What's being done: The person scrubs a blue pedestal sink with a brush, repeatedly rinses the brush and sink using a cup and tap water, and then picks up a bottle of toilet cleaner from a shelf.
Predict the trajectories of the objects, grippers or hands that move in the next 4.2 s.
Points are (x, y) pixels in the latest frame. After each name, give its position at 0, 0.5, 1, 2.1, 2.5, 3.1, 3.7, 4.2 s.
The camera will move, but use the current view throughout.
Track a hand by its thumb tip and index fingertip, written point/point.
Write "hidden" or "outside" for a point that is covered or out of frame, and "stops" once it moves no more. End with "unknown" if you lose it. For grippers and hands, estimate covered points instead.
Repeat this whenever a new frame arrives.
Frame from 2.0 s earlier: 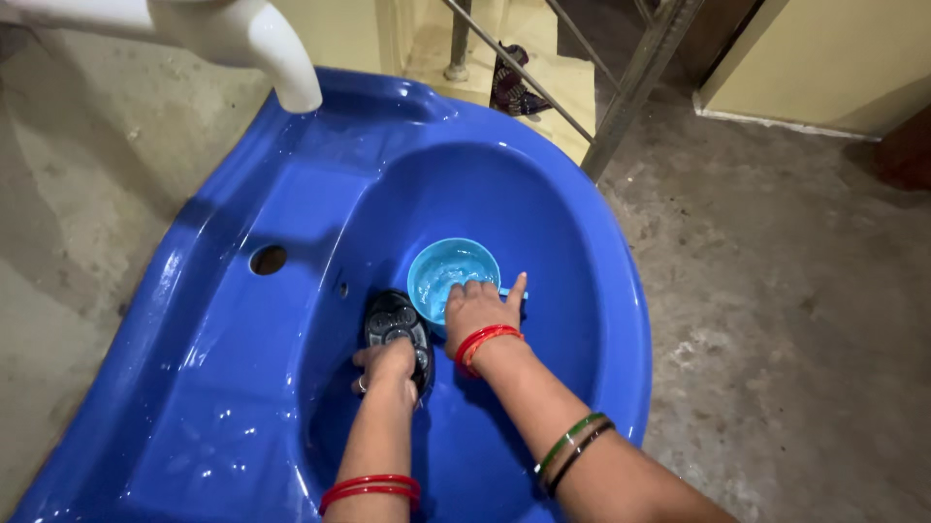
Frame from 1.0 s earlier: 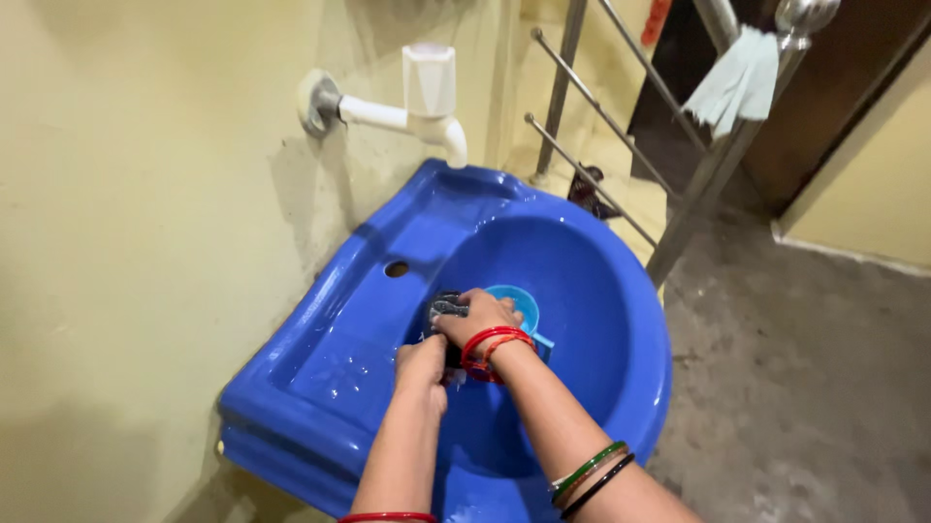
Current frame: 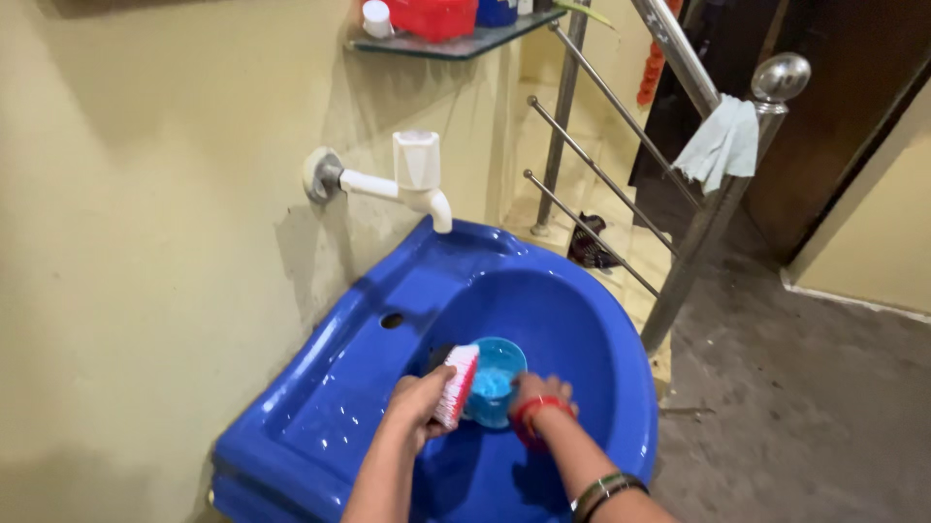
black scrub brush with white and red bristles: (451, 384) (427, 377) (432, 367) (463, 352) (457, 345) (454, 344) (472, 331) (481, 319)
light blue plastic mug: (493, 381) (487, 393) (500, 403) (543, 324) (528, 339) (511, 391) (486, 398) (486, 398)
left hand: (453, 366)/(458, 388) (423, 346)/(420, 370) (419, 344)/(428, 362) (446, 322)/(445, 342) (444, 317)/(446, 332) (456, 322)/(451, 326) (476, 335)/(465, 320) (501, 332)/(487, 309)
right hand: (515, 416)/(516, 379) (488, 437)/(500, 417) (500, 423)/(519, 406) (544, 315)/(540, 320) (526, 350)/(534, 326) (520, 408)/(528, 394) (488, 336)/(490, 296) (475, 277)/(472, 308)

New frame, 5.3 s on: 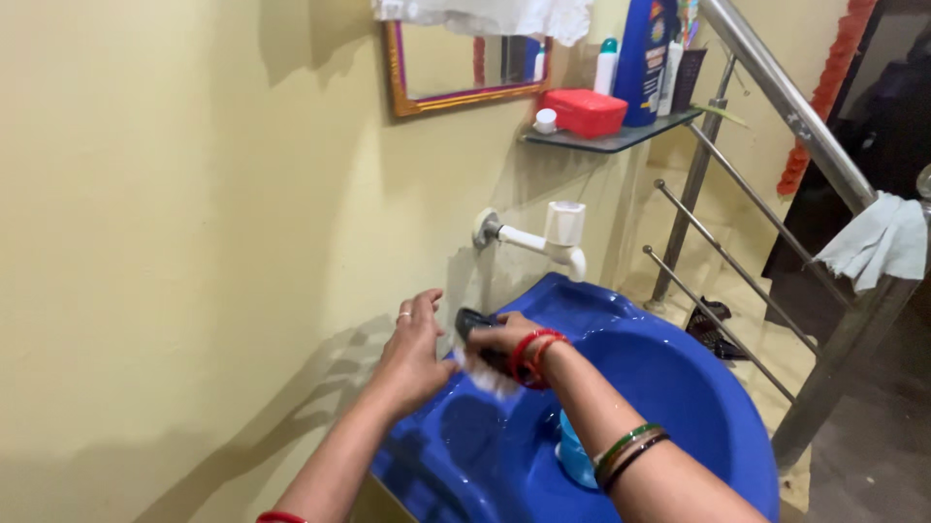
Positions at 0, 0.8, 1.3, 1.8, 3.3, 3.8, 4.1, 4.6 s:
black scrub brush with white and red bristles: (486, 349) (471, 433) (469, 425) (471, 405) (467, 411) (493, 443) (476, 431) (480, 439)
left hand: (455, 367)/(436, 292) (415, 413)/(438, 363) (432, 404)/(459, 357) (410, 426)/(421, 412) (407, 454)/(413, 388) (404, 447)/(414, 384) (407, 446)/(419, 378) (405, 442)/(418, 391)
right hand: (472, 343)/(496, 329) (478, 468)/(445, 421) (490, 459)/(450, 417) (482, 446)/(458, 385) (490, 446)/(450, 394) (517, 470)/(458, 429) (496, 464)/(450, 417) (508, 477)/(455, 426)

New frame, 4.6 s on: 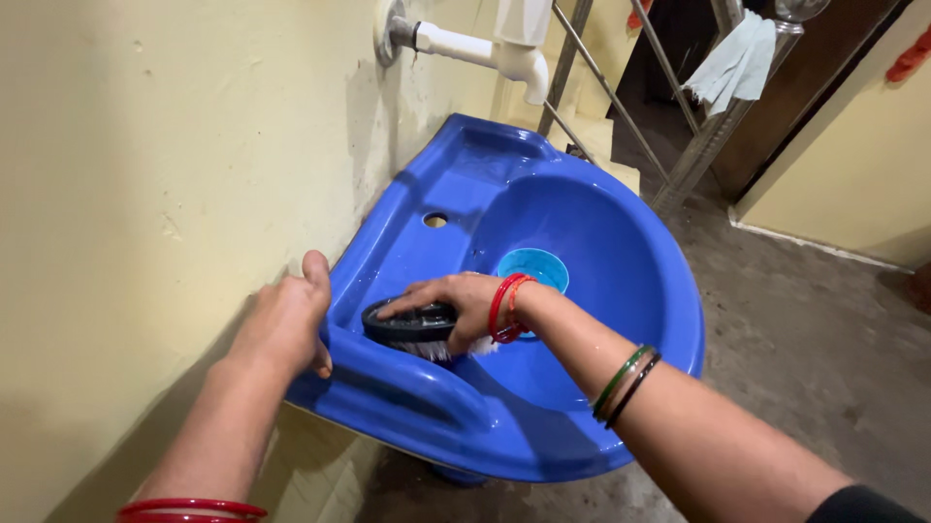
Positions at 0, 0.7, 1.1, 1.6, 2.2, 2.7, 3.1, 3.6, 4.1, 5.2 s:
black scrub brush with white and red bristles: (413, 324) (415, 230) (366, 295) (356, 278) (366, 331) (411, 395) (318, 372) (304, 376) (326, 375) (612, 373)
left hand: (307, 351)/(310, 284) (301, 351)/(303, 286) (312, 364)/(303, 288) (297, 324)/(298, 291) (320, 403)/(297, 359) (355, 436)/(286, 429) (288, 466)/(282, 439) (284, 460)/(284, 432) (300, 471)/(295, 438) (366, 365)/(377, 393)
right hand: (454, 357)/(376, 316) (432, 273)/(406, 203) (408, 334)/(340, 273) (380, 321)/(332, 243) (403, 379)/(329, 324) (472, 420)/(377, 417) (368, 392)/(286, 384) (302, 393)/(273, 412) (313, 416)/(297, 408) (674, 416)/(579, 387)

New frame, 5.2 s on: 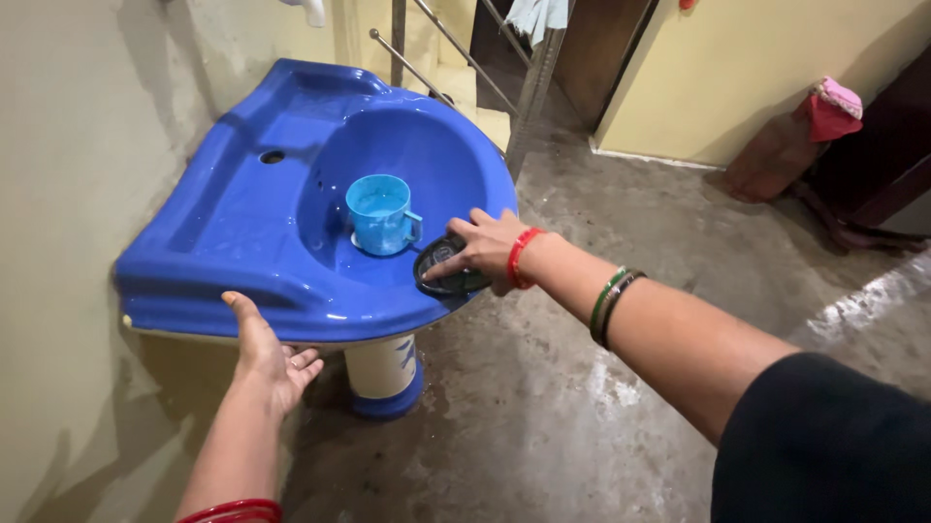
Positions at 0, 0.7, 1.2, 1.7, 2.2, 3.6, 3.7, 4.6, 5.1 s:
black scrub brush with white and red bristles: (452, 266) (423, 277) (350, 334) (228, 350) (234, 350) (311, 357) (319, 354) (463, 301) (345, 314)
left hand: (225, 295)/(258, 329) (341, 317)/(269, 309) (258, 390)/(242, 336) (198, 418)/(179, 361) (151, 375)/(174, 363) (224, 335)/(267, 357) (232, 334)/(274, 356) (289, 302)/(286, 295) (249, 332)/(246, 304)
right hand: (505, 290)/(427, 282) (421, 327)/(389, 259) (380, 388)/(306, 327) (232, 367)/(174, 371) (224, 391)/(198, 355) (308, 395)/(293, 391) (320, 393)/(303, 392) (503, 307)/(446, 323) (378, 364)/(325, 299)

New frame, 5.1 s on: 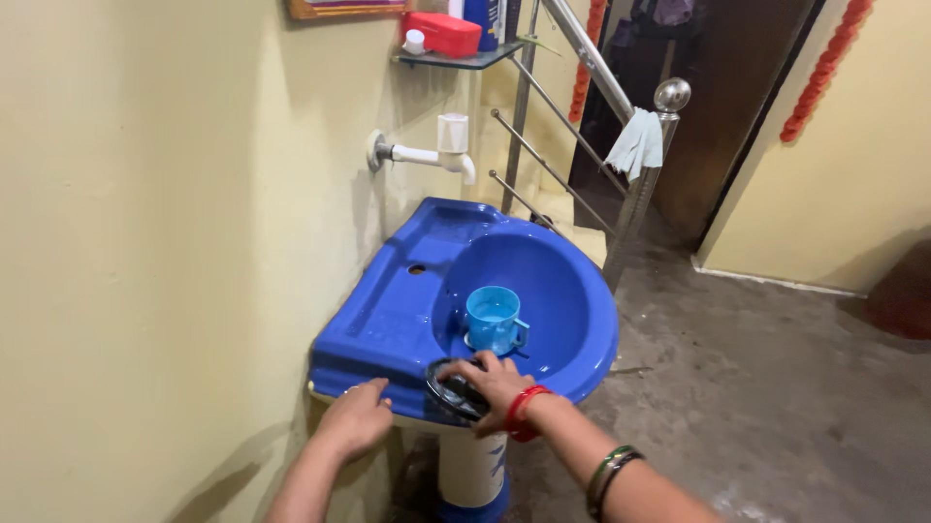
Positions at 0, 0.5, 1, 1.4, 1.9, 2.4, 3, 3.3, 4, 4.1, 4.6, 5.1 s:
black scrub brush with white and red bristles: (460, 391) (467, 385) (442, 364) (431, 349) (411, 344) (378, 336) (386, 329) (430, 352) (503, 357) (533, 358) (533, 363) (539, 331)
left hand: (384, 400)/(380, 378) (393, 412)/(393, 374) (394, 401)/(402, 360) (402, 409)/(369, 342) (393, 418)/(349, 346) (396, 417)/(338, 325) (400, 412)/(344, 323) (379, 372)/(357, 348) (413, 368)/(413, 349) (434, 425)/(414, 365) (508, 427)/(451, 361) (513, 422)/(469, 378)
right hand: (484, 438)/(445, 377) (453, 416)/(453, 358) (424, 379)/(433, 338) (433, 380)/(409, 342) (409, 360)/(384, 336) (380, 360)/(359, 339) (385, 349)/(365, 322) (427, 372)/(416, 341) (494, 379)/(490, 340) (519, 379)/(514, 341) (536, 402)/(511, 345) (542, 365)/(524, 319)

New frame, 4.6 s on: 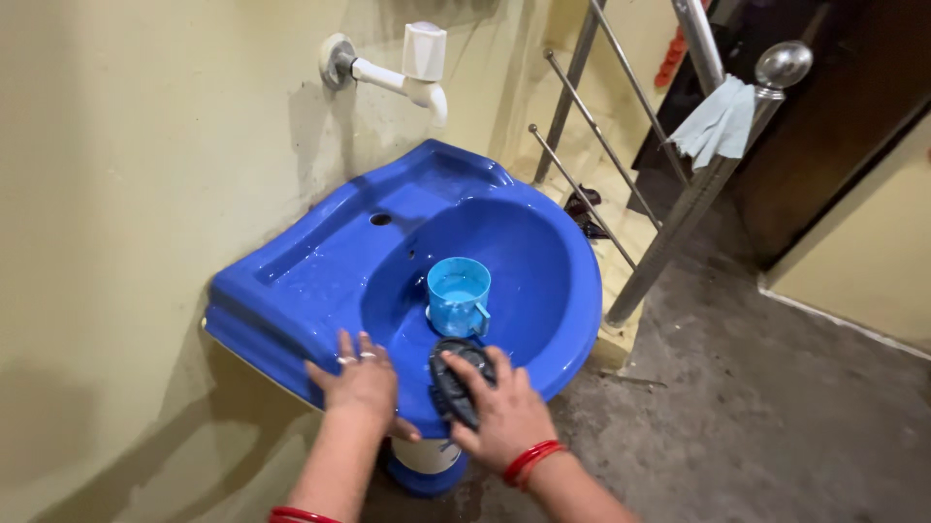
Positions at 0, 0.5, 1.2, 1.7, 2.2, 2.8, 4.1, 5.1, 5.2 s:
black scrub brush with white and red bristles: (464, 381) (495, 340) (448, 358) (450, 359) (490, 342) (440, 371) (343, 292) (334, 272) (316, 290)
left hand: (414, 446)/(378, 345) (430, 439)/(400, 369) (431, 440)/(401, 356) (438, 430)/(407, 368) (395, 431)/(385, 409) (322, 391)/(321, 339) (289, 378)/(262, 314) (335, 358)/(270, 328) (333, 359)/(272, 329)
right hand: (453, 429)/(443, 350) (483, 383)/(481, 320) (441, 387)/(431, 338) (425, 379)/(422, 339) (484, 368)/(483, 335) (417, 366)/(428, 355) (375, 321)/(324, 286) (353, 308)/(316, 269) (350, 322)/(299, 288)

